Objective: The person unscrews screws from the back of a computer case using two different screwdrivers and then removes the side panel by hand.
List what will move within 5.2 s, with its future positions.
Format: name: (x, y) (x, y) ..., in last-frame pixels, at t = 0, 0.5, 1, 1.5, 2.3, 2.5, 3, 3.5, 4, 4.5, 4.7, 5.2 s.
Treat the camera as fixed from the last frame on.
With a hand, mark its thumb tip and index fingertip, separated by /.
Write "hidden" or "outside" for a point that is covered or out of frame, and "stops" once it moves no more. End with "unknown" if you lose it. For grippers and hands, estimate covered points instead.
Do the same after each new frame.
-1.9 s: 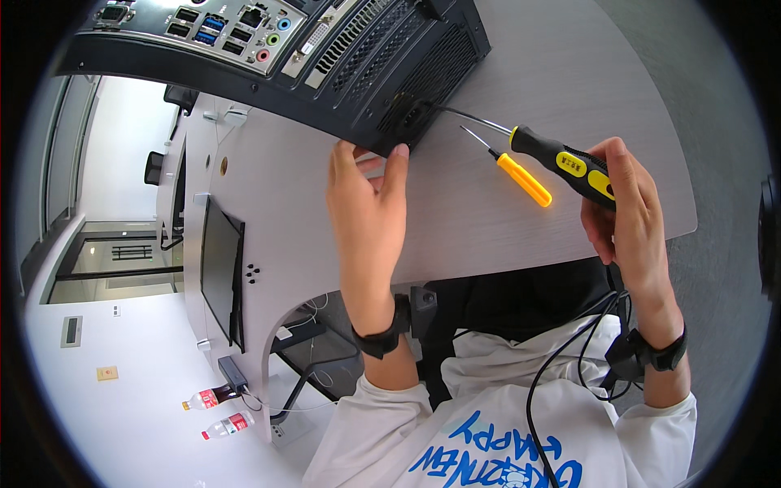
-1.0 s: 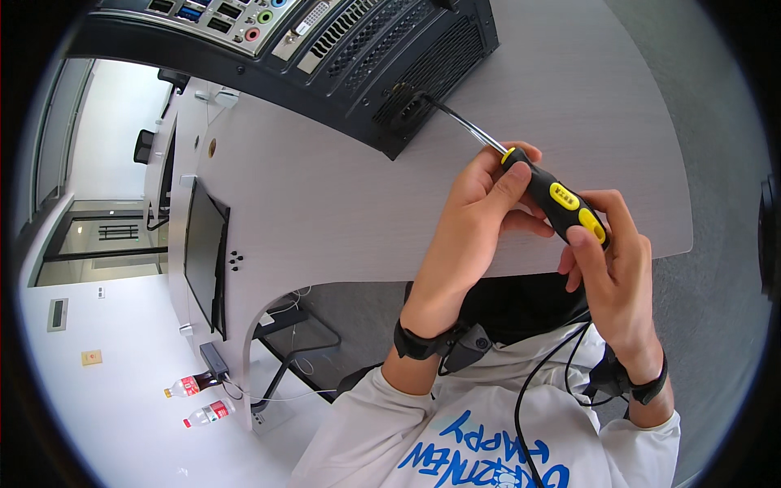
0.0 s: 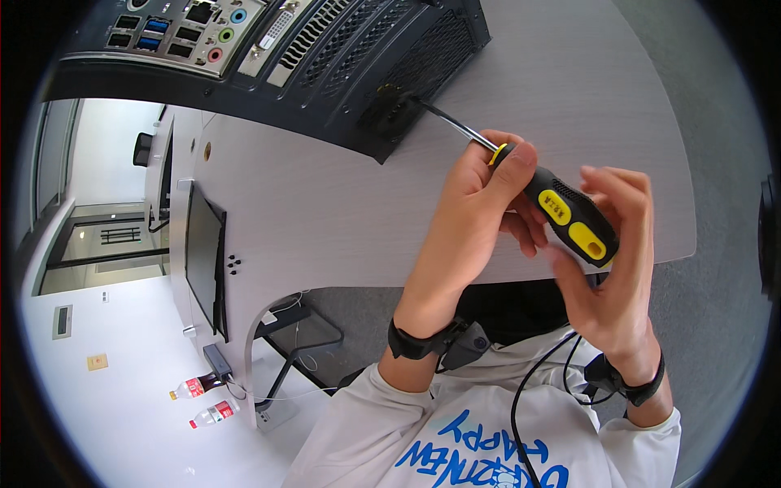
left hand: (523, 142)/(529, 155) (530, 143)/(533, 164) (521, 154)/(530, 154) (520, 143)/(531, 145) (528, 143)/(525, 148) (522, 144)/(522, 142) (521, 152)/(516, 137) (531, 158)/(526, 144) (527, 172)/(528, 140) (535, 154)/(527, 139) (534, 160)/(527, 144) (535, 172)/(530, 147)
right hand: (570, 238)/(580, 190) (576, 237)/(549, 209) (565, 239)/(579, 194) (574, 220)/(567, 191) (568, 247)/(579, 193) (565, 252)/(585, 194) (565, 256)/(580, 190) (571, 253)/(546, 216) (584, 220)/(581, 177) (581, 219)/(588, 202) (566, 245)/(588, 199) (568, 239)/(580, 219)

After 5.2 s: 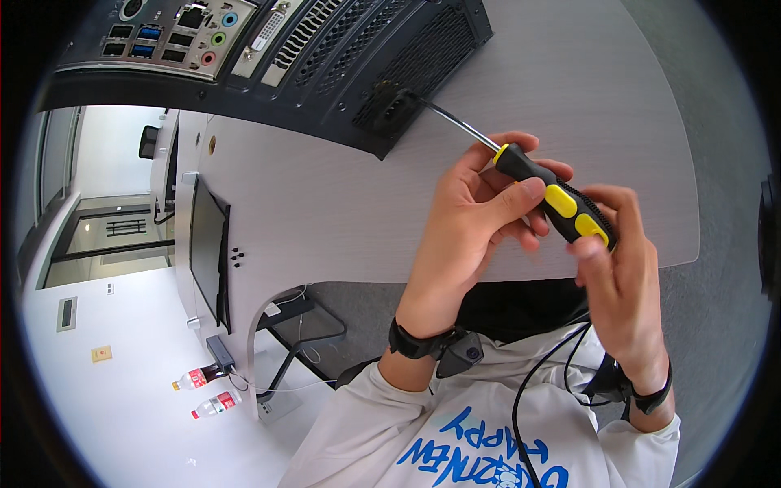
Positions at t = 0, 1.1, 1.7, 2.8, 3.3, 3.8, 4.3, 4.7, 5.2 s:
large black and yellow screwdriver: (528, 176) (525, 174) (532, 170) (517, 185) (524, 188) (548, 189) (536, 178) (533, 181) (553, 182)
left hand: (536, 169)/(532, 143) (528, 168)/(528, 134) (524, 163)/(526, 133) (513, 159)/(521, 143) (524, 182)/(530, 156) (362, 190)/(337, 182) (410, 112)/(313, 89) (375, 113)/(273, 107) (369, 122)/(263, 120)
right hand: (569, 239)/(582, 218) (569, 234)/(589, 222) (589, 217)/(579, 207) (583, 227)/(568, 254) (600, 232)/(564, 240) (622, 240)/(604, 231) (618, 236)/(596, 216) (613, 251)/(590, 221) (594, 237)/(594, 223)

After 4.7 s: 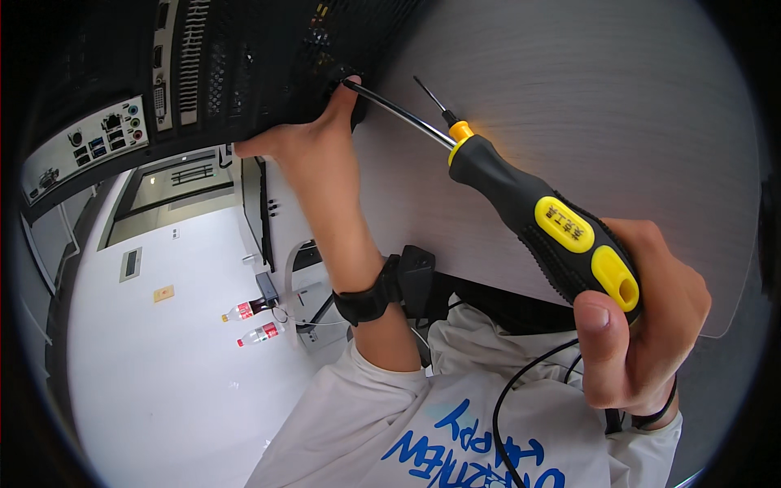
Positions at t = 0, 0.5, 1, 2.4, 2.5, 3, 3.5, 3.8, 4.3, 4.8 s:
large black and yellow screwdriver: (488, 168) (504, 166) (490, 153) (542, 164) (542, 165) (528, 166) (512, 150) (507, 146) (606, 152) (659, 149)
left hand: (348, 75)/(240, 96) (348, 84)/(235, 108) (359, 68)/(248, 95) (290, 81)/(300, 81) (282, 75)/(294, 74) (243, 71)/(264, 75) (214, 63)/(272, 71) (219, 62)/(270, 74) (262, 65)/(276, 71) (278, 81)/(288, 79)
right hand: (572, 316)/(592, 235) (568, 272)/(592, 242) (552, 251)/(588, 237) (601, 299)/(620, 242) (600, 298)/(620, 243) (562, 327)/(622, 239) (593, 309)/(618, 221) (587, 300)/(612, 214) (644, 302)/(675, 235) (706, 266)/(732, 200)

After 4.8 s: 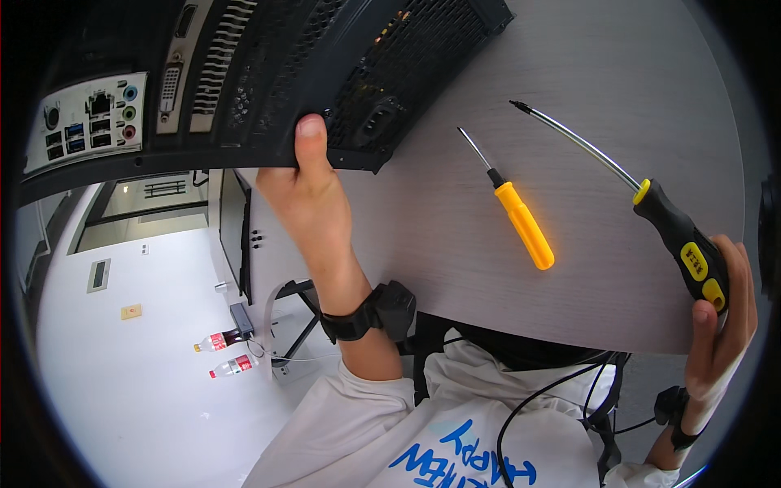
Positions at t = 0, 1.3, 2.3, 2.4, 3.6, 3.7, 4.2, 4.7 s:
large black and yellow screwdriver: (657, 207) (658, 196) (658, 196) (658, 196) (658, 196) (658, 196) (588, 229) (532, 221)
left hand: (303, 111)/(303, 108) (334, 113)/(340, 117) (359, 132)/(357, 119) (360, 134)/(357, 121) (377, 127)/(337, 92) (374, 122)/(327, 88) (369, 127)/(326, 106) (380, 127)/(333, 108)
right hand: (693, 302)/(714, 245) (468, 247)/(461, 210) (406, 118)/(406, 124) (405, 118)/(406, 124) (711, 267)/(716, 235) (695, 237)/(704, 198) (603, 277)/(629, 253) (556, 267)/(575, 242)

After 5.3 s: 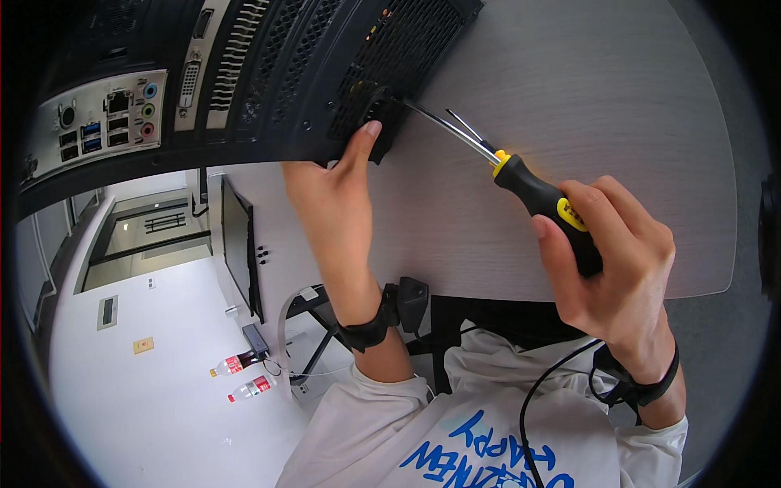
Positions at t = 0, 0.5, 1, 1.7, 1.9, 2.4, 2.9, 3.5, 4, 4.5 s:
large black and yellow screwdriver: (517, 178) (514, 177) (510, 176) (515, 175) (516, 178) (537, 167) (545, 165) (542, 159) stops
left hand: (373, 122)/(334, 109) (375, 123)/(337, 111) (375, 122)/(339, 113) (383, 216)/(367, 185) (492, 198)/(530, 197) (498, 142)/(548, 155) (519, 150)/(547, 156) (527, 158)/(544, 182) (267, 188)/(264, 166) (300, 137)/(263, 130)
right hand: (552, 223)/(564, 196) (548, 220)/(560, 197) (544, 222)/(557, 197) (575, 168)/(542, 173) (590, 143)/(549, 181) (578, 271)/(620, 212) (601, 250)/(621, 215) (605, 242)/(631, 196) (607, 232)/(606, 218) (575, 226)/(586, 189)

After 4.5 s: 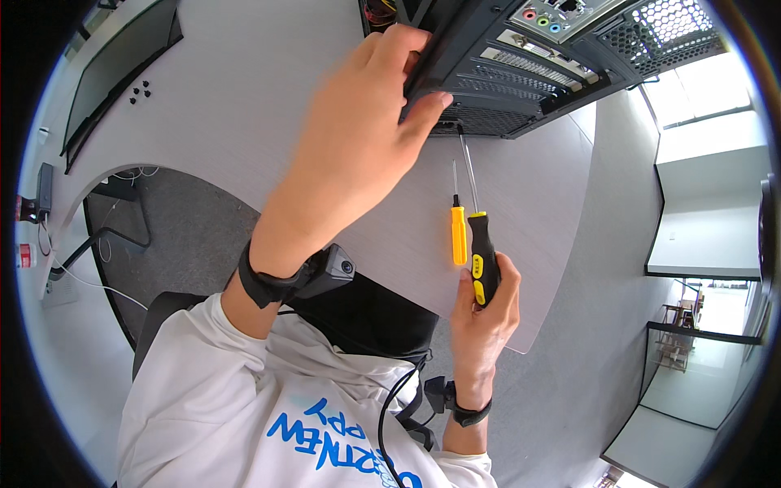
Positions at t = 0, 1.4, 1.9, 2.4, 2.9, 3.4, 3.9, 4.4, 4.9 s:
small yellow screwdriver: (458, 220) (458, 220) (464, 211) (496, 211) stops
left hand: (436, 91)/(426, 53) (420, 88)/(419, 56) (416, 91)/(415, 55) (420, 89)/(416, 55) (418, 98)/(421, 53) (417, 99)/(421, 51) (422, 98)/(422, 51) (446, 81)/(420, 59) (443, 80)/(419, 56)
right hand: (469, 272)/(497, 257) (463, 251)/(490, 241) (464, 248)/(471, 234) (476, 251)/(492, 238) (474, 251)/(495, 249) (462, 253)/(486, 245) (483, 253)/(504, 241) (475, 248)/(494, 229) (509, 243)/(470, 239)

